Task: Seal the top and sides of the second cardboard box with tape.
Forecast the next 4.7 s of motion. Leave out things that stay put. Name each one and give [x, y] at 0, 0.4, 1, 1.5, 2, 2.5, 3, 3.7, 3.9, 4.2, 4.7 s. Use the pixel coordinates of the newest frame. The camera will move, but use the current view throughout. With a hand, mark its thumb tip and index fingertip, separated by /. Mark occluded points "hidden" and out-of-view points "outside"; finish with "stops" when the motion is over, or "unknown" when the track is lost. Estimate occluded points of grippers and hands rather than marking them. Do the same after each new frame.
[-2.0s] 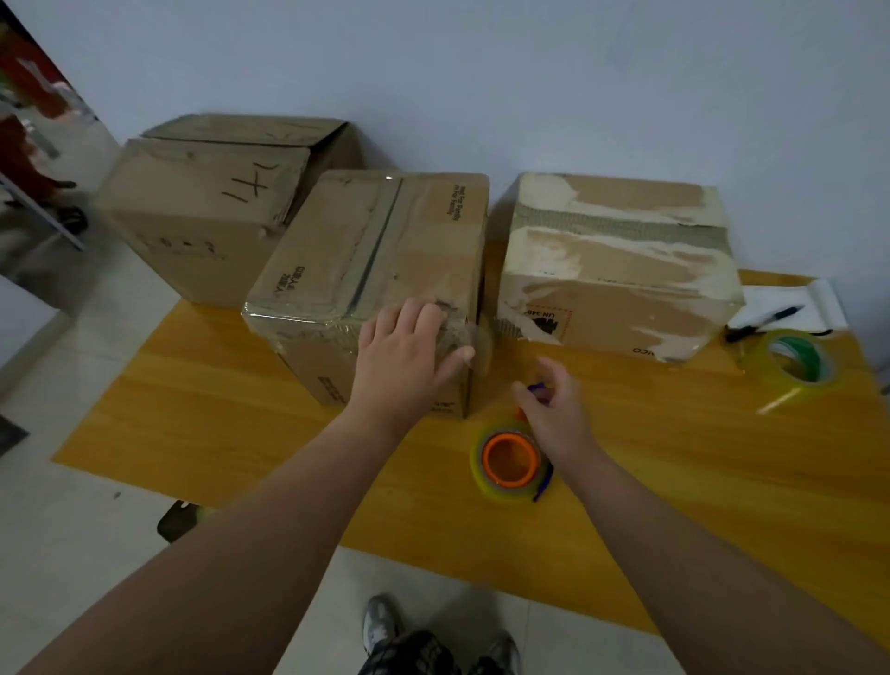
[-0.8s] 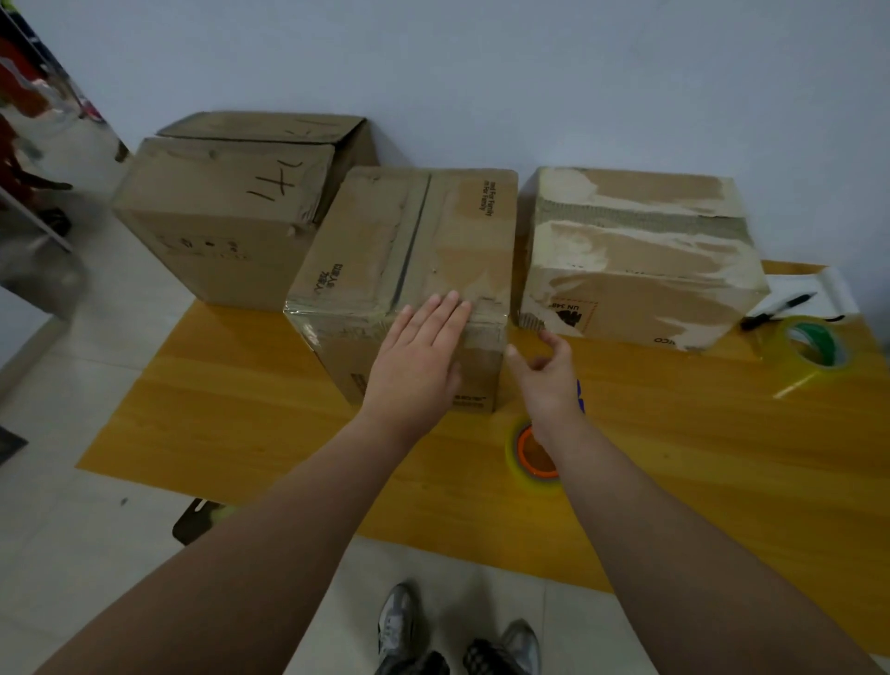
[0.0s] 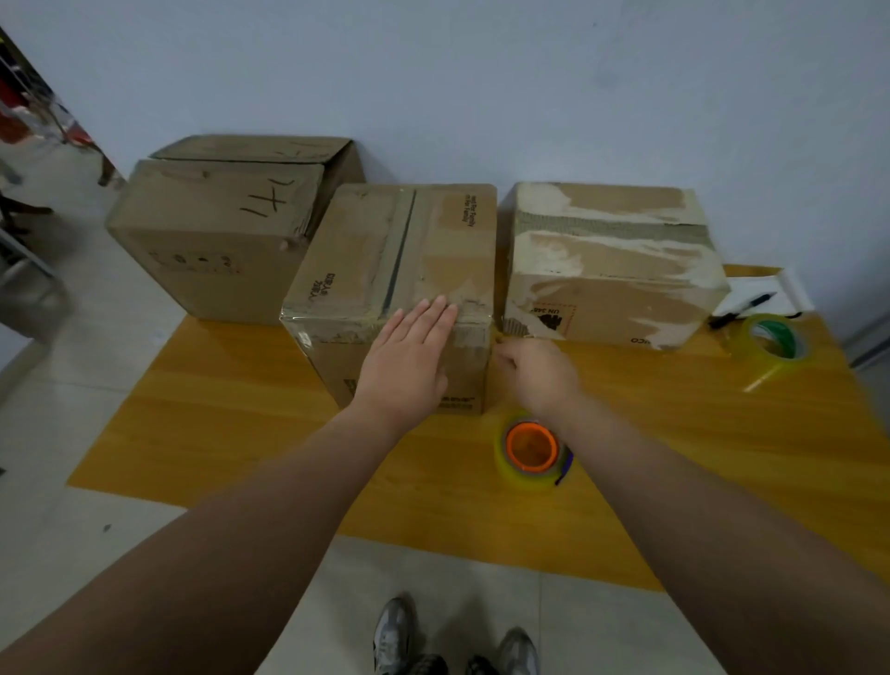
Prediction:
left hand: [440, 359]/[451, 294] [445, 358]/[453, 290] [444, 356]/[455, 292] [326, 342]/[339, 293] [311, 330]/[325, 282] [308, 322]/[321, 290] [360, 296]/[369, 279] [410, 341]/[418, 272] [411, 330]/[417, 274] [446, 323]/[448, 278] [350, 324]/[363, 278]
right hand: [500, 352]/[491, 362] [468, 356]/[498, 365] [460, 336]/[503, 319] [467, 323]/[458, 290] [318, 300]/[345, 254] [314, 319]/[352, 285] [378, 274]/[407, 249] [443, 302]/[451, 266] [451, 326]/[468, 291] [458, 305]/[466, 271] [487, 283]/[491, 257]

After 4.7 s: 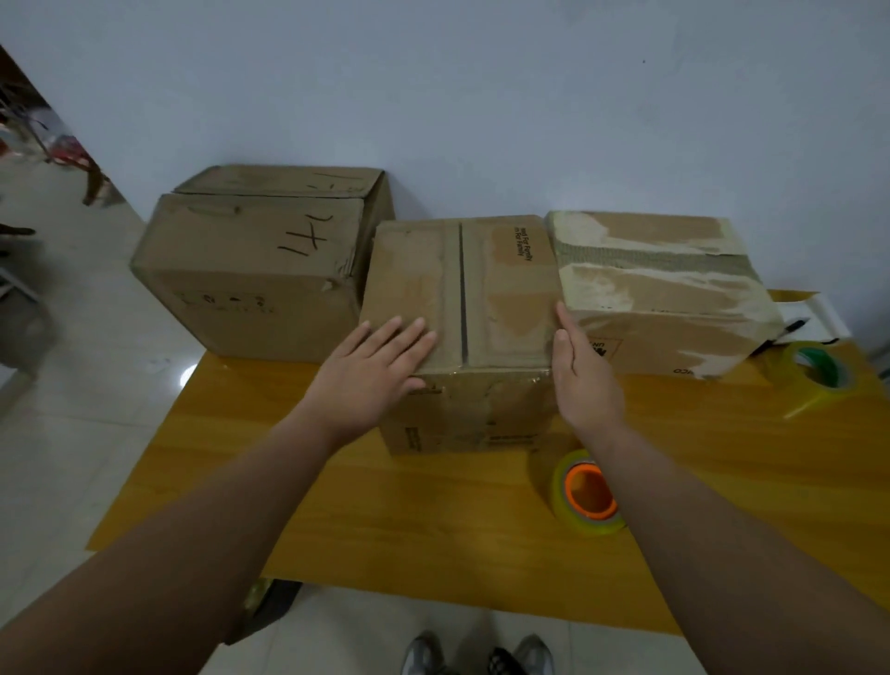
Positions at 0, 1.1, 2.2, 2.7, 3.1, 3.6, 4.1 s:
cardboard box with black printed text: [463, 330] [464, 407] [420, 432] [442, 379] [465, 330] stops
blue and orange tape dispenser: [590, 491] [590, 491] [590, 491] [590, 491] [603, 474] [612, 443] [573, 384]
left hand: [419, 378]/[428, 326] [386, 496]/[390, 418] [362, 555]/[359, 463] [428, 443]/[444, 399] [481, 374]/[491, 337] [521, 357]/[494, 318] [569, 324]/[544, 378]
right hand: [561, 331]/[559, 300] [582, 435]/[619, 394] [451, 440]/[532, 393] [557, 355]/[580, 334] [602, 471]/[640, 450] [615, 457]/[633, 405] [553, 397]/[591, 346]

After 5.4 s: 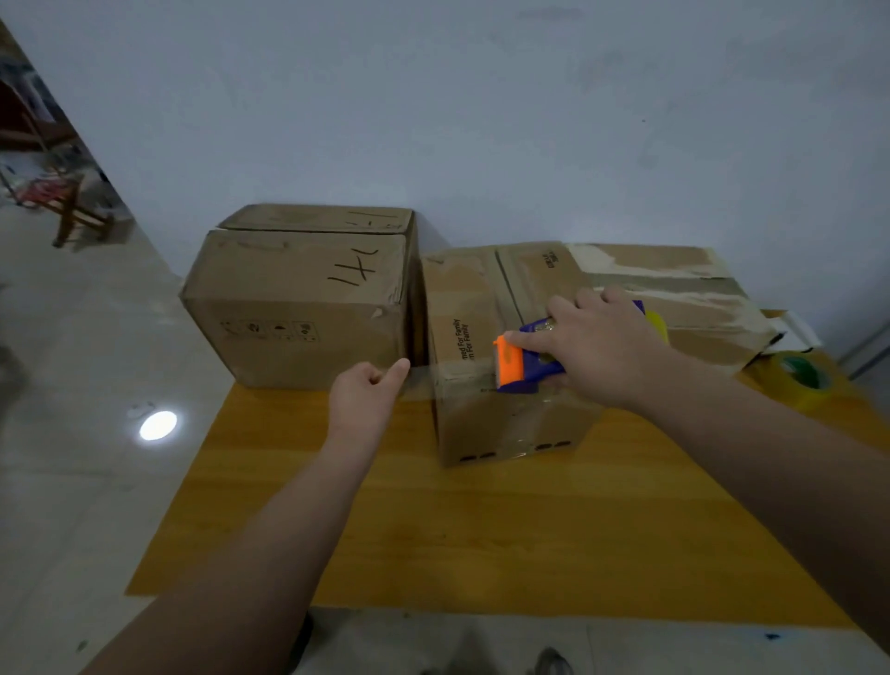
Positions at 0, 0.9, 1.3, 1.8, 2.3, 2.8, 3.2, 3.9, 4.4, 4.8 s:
blue and orange tape dispenser: [563, 355] [558, 355] [565, 354] [566, 356] [564, 354] [567, 350] [595, 349] [677, 351] [684, 357] [673, 378]
left hand: [402, 358]/[377, 391] [434, 378]/[434, 416] [429, 360]/[416, 361] [438, 355]/[427, 328] [468, 400]/[485, 337] [485, 394]/[490, 348] [470, 404]/[474, 343] [572, 401]/[555, 342] [540, 404]/[522, 345] [557, 411]/[540, 356]
right hand: [531, 368]/[497, 316] [526, 369]/[496, 328] [528, 372]/[500, 331] [529, 371]/[500, 331] [527, 367]/[495, 324] [523, 370]/[491, 323] [543, 376]/[501, 319] [613, 371]/[577, 321] [617, 378]/[583, 322] [602, 395]/[573, 337]

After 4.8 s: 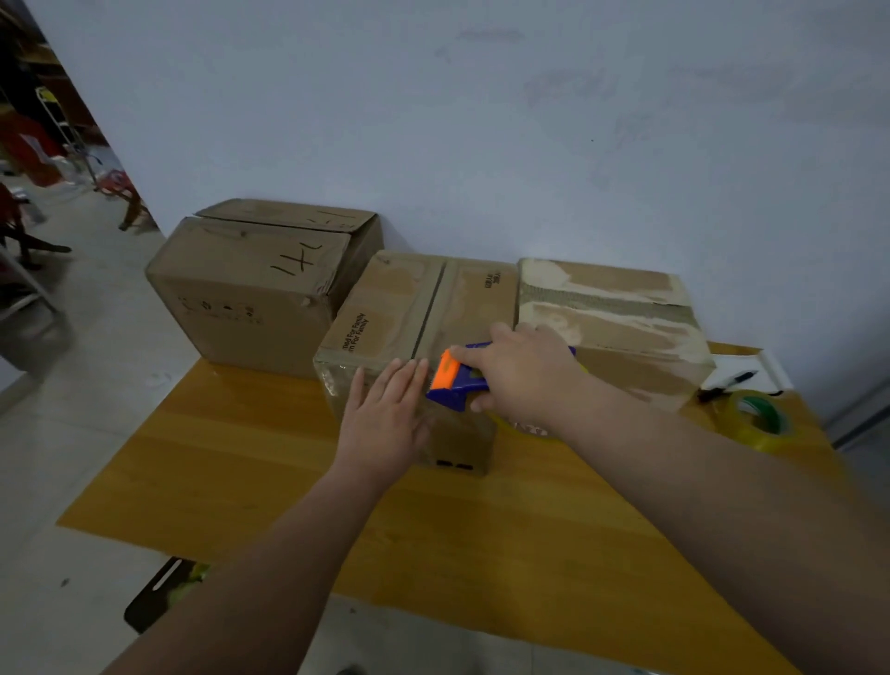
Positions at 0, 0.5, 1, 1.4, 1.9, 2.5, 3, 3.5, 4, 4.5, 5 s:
blue and orange tape dispenser: [496, 380] [568, 392] [564, 396] [565, 399] [662, 409] [603, 435] [575, 446] [600, 471] [561, 492] stops
left hand: [431, 408]/[422, 353] [436, 412]/[426, 354] [411, 403]/[401, 349] [488, 414]/[493, 363] [497, 414]/[499, 364] [501, 411]/[507, 373] [498, 413]/[503, 375] [512, 412]/[498, 374] [519, 410]/[497, 378] [518, 411]/[497, 380] [465, 402]/[480, 354]
right hand: [462, 395]/[446, 337] [534, 406]/[508, 349] [531, 402]/[508, 349] [530, 425]/[514, 354] [633, 434]/[609, 365] [570, 444]/[556, 399] [542, 440]/[535, 414] [582, 434]/[620, 410] [576, 473]/[587, 503] [534, 405]/[545, 406] [511, 412]/[531, 414]

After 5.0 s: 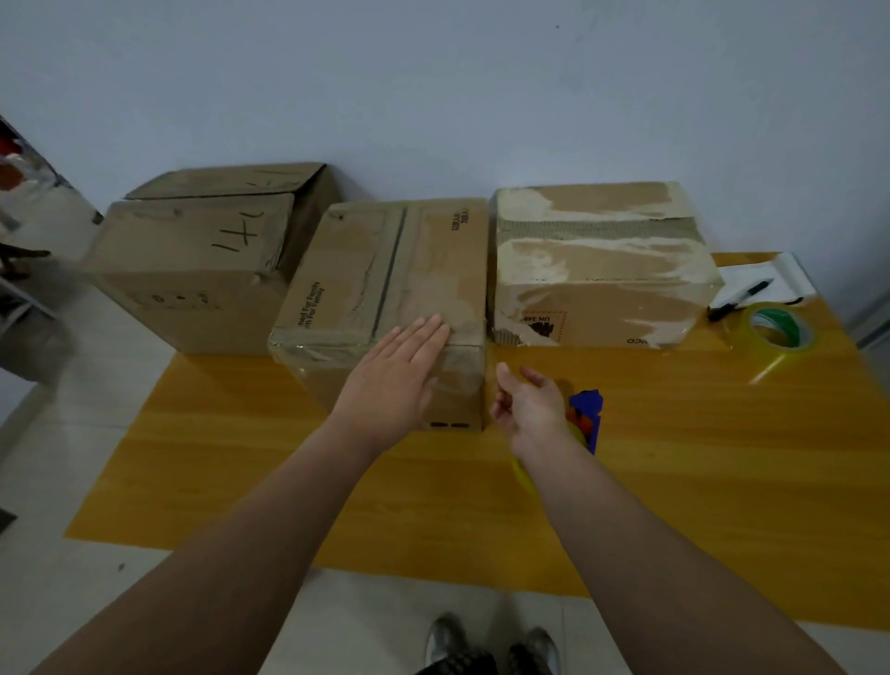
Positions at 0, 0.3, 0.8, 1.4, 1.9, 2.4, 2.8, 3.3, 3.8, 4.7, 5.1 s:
left hand: [437, 368]/[446, 313] [435, 369]/[444, 315] [440, 369]/[446, 314] [439, 366]/[448, 310] [439, 364]/[448, 309] [438, 363]/[447, 309] [395, 358]/[400, 304] [299, 350]/[320, 312] [306, 347]/[328, 305] [396, 342]/[418, 297] [407, 362]/[416, 298]
right hand: [495, 369]/[518, 366] [492, 372]/[508, 368] [481, 400]/[484, 371] [473, 357]/[488, 351] [454, 367]/[500, 361] [446, 359]/[487, 344] [461, 346]/[450, 301] [361, 367]/[390, 294] [301, 332]/[345, 301] [426, 337]/[421, 312] [438, 347]/[443, 294]

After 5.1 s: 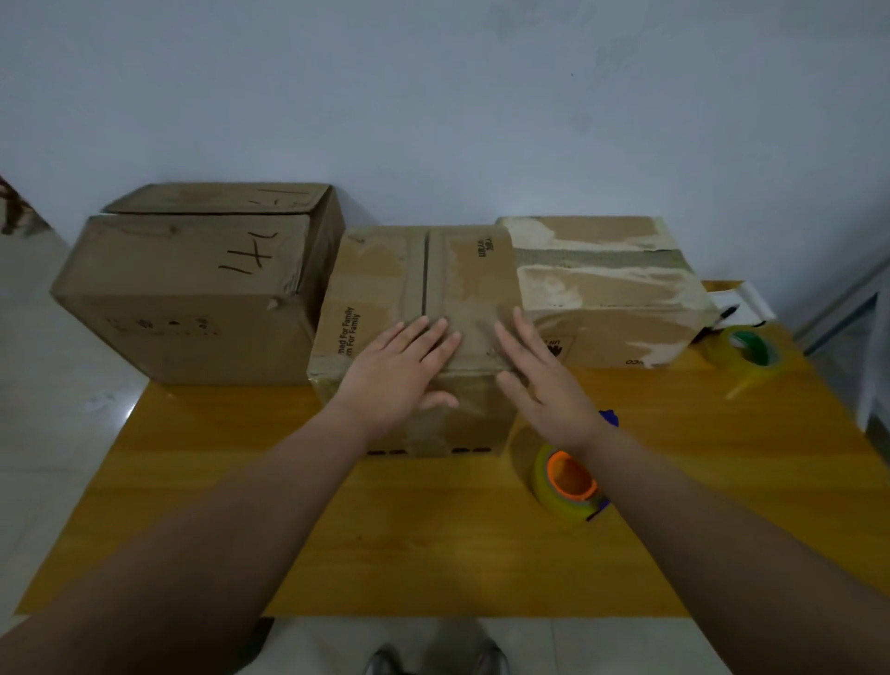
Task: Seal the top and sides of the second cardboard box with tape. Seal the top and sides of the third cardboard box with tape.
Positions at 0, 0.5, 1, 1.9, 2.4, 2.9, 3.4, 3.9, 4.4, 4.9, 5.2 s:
cardboard box with black printed text: [420, 334] [420, 334] [422, 338] [382, 416] [405, 344] [421, 262] [413, 263] stops
cardboard box with handwritten marks: [199, 283] [199, 283] [199, 283] [199, 283] [199, 283] [199, 283] [214, 279] [186, 306] [162, 435] [360, 482] [386, 462]
left hand: [461, 391]/[458, 326] [519, 375]/[504, 317] [348, 379]/[349, 321] [289, 416]/[255, 347] [331, 353]/[301, 291] [367, 270]/[357, 233] [193, 258]/[190, 249] [57, 300]/[44, 291] outside [244, 550]/[222, 476] [321, 529]/[299, 446]
right hand: [490, 375]/[493, 322] [522, 345]/[507, 323] [518, 353]/[508, 327] [471, 353]/[503, 348] [448, 283]/[484, 259] [442, 254]/[458, 232] [296, 249]/[295, 235] [230, 311]/[268, 296] [237, 431]/[285, 431] [464, 546]/[533, 489] [563, 511]/[563, 488]

